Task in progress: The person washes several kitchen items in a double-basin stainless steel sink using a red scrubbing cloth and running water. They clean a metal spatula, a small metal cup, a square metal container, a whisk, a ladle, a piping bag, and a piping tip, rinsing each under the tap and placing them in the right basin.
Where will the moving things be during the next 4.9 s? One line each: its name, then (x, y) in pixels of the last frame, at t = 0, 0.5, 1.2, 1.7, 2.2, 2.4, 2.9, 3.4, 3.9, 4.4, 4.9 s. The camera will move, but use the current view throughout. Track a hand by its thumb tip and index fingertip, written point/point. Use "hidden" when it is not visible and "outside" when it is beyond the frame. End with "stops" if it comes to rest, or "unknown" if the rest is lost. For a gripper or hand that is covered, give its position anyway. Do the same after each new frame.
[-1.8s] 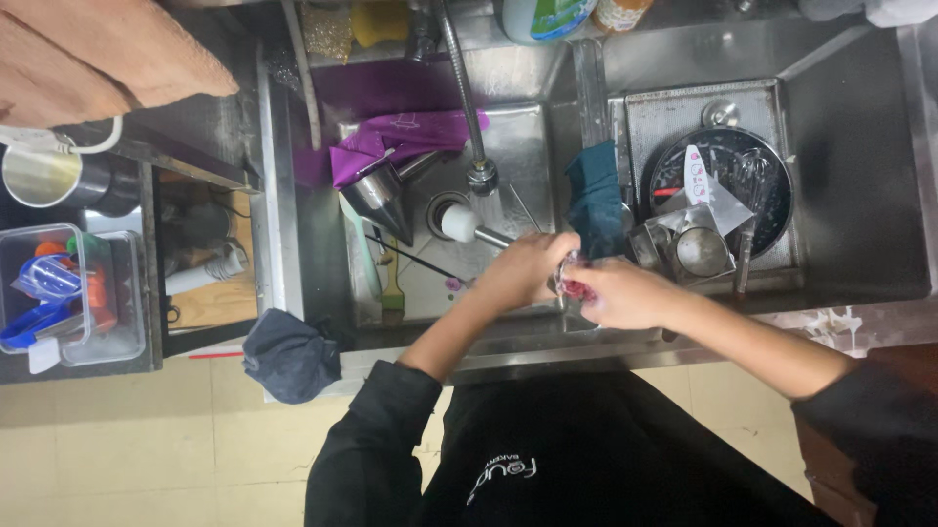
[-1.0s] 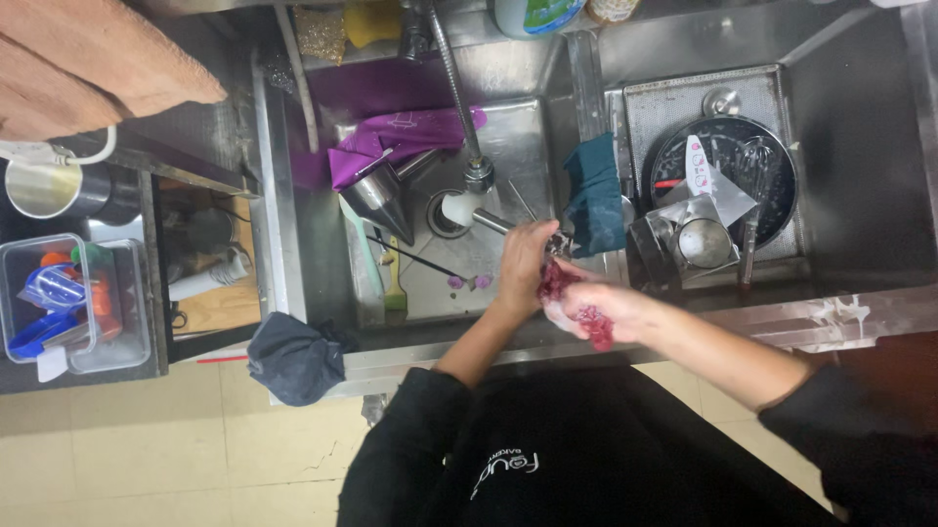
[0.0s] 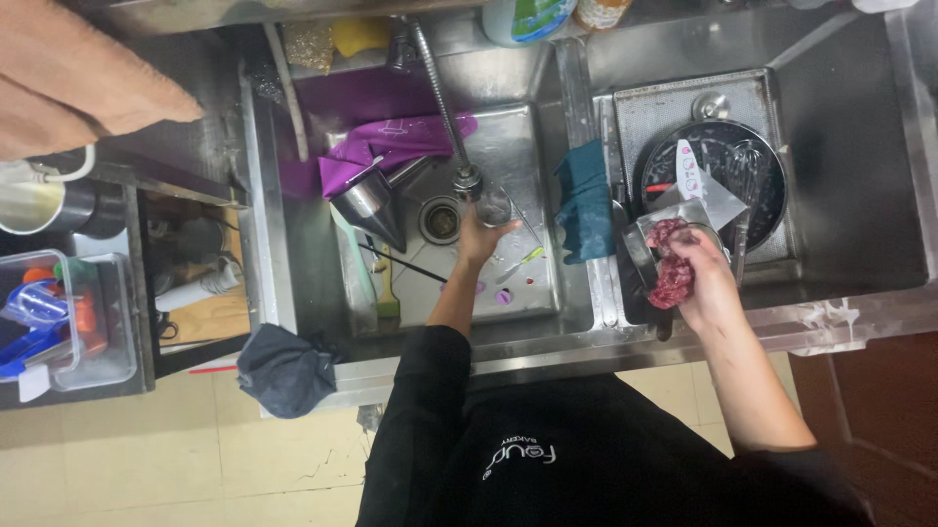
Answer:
red scrubbing cloth: (670, 265) (672, 271) (724, 277) (734, 289) (741, 273) (747, 271) (722, 287) (726, 303) (738, 303) (709, 295) (696, 282)
metal plunger with white tip: (492, 209) (495, 224) (470, 230) (620, 241) (636, 295) hidden hidden hidden hidden hidden hidden
steel funnel dispenser with handle: (368, 203) (368, 203) (368, 203) (368, 203) (368, 203) (368, 203) (368, 203) (368, 203) (368, 203) (393, 213) (420, 220)
green pastry brush: (387, 296) (387, 296) (387, 296) (387, 296) (387, 296) (379, 270) (407, 278) (410, 292) stops
left hand: (521, 221)/(499, 195) (444, 188)/(466, 183) (482, 236)/(490, 236) (636, 274)/(616, 247) (541, 262)/(537, 269) (430, 269)/(418, 273) (439, 308)/(435, 311) (530, 234)/(535, 222) (403, 250)/(393, 254) (417, 236)/(421, 228) (474, 251)/(464, 249)
right hand: (678, 245)/(676, 240) (685, 254)/(679, 243) (737, 258)/(735, 237) (752, 271)/(745, 257) (751, 273)/(745, 259) (768, 265)/(748, 254) (740, 284)/(733, 266) (775, 285)/(730, 269) (775, 284)/(739, 274) (742, 273)/(712, 263) (726, 261)/(702, 255)

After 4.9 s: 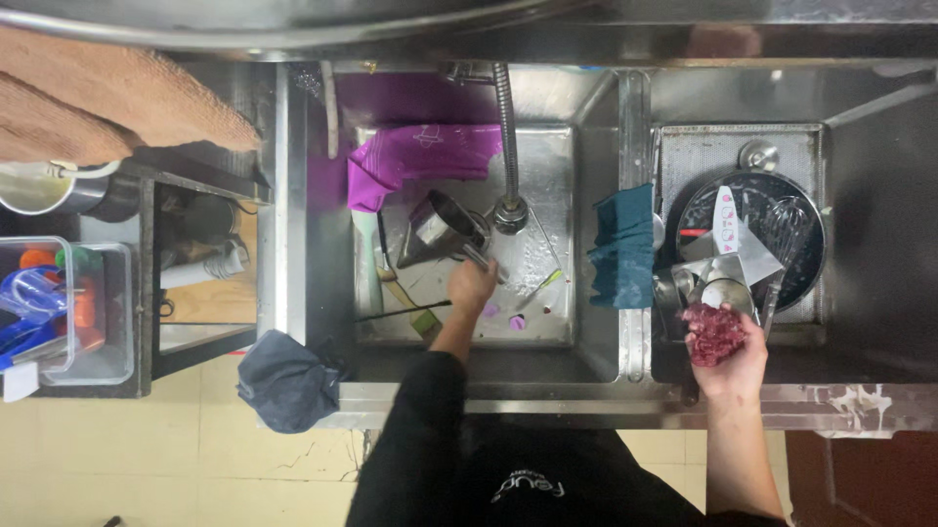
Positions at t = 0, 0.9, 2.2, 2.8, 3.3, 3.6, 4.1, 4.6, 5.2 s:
red scrubbing cloth: (714, 332) (595, 225) (618, 230) (638, 265) (658, 264) (671, 264) (699, 263) (613, 273) (601, 257)
steel funnel dispenser with handle: (441, 230) (543, 233) (531, 266) (554, 257) (583, 255) (579, 255) (555, 250) (573, 257) (580, 254)
left hand: (489, 264)/(478, 260) (516, 271)/(541, 298) (508, 314)/(492, 293) (518, 301)/(508, 286) (546, 307)/(530, 284) (545, 312)/(529, 292) (531, 306)/(527, 300) (542, 318)/(533, 314) (552, 316)/(530, 294)
right hand: (748, 316)/(724, 306) (602, 234)/(605, 215) (640, 198)/(627, 205) (645, 259)/(656, 254) (566, 270)/(556, 256) (574, 292)/(560, 261) (728, 251)/(725, 240) (611, 283)/(608, 268) (612, 277)/(621, 276)

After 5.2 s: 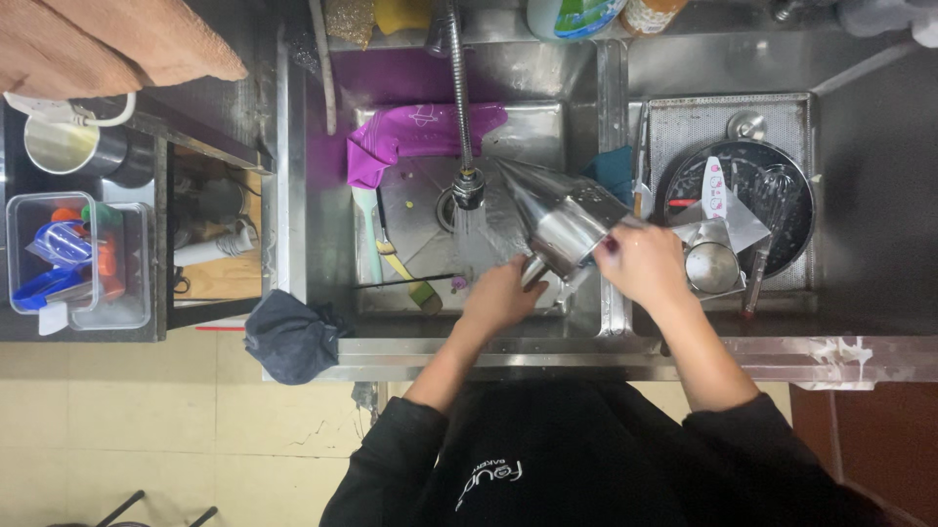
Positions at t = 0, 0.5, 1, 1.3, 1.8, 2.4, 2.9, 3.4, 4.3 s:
red scrubbing cloth: (587, 223) (577, 210) (576, 232) (575, 243) (574, 258) (580, 237) (566, 238) (576, 214) hidden
steel funnel dispenser with handle: (564, 217) (557, 234) (577, 251) (567, 247) (550, 251) (552, 239) (551, 238) (548, 235) (564, 220)
left hand: (544, 285)/(524, 266) (543, 295)/(532, 301) (554, 318)/(549, 300) (547, 314)/(542, 299) (537, 310)/(523, 302) (530, 300)/(524, 294) (526, 298)/(525, 293) (530, 295)/(521, 285) (559, 287)/(539, 266)
right hand: (600, 244)/(609, 242) (595, 244)/(587, 216) (574, 281)/(566, 265) (557, 273)/(553, 273) (577, 272)/(563, 259) (579, 281)/(583, 274) (572, 281)/(564, 271) (599, 237)/(592, 231) (640, 184)/(579, 182)

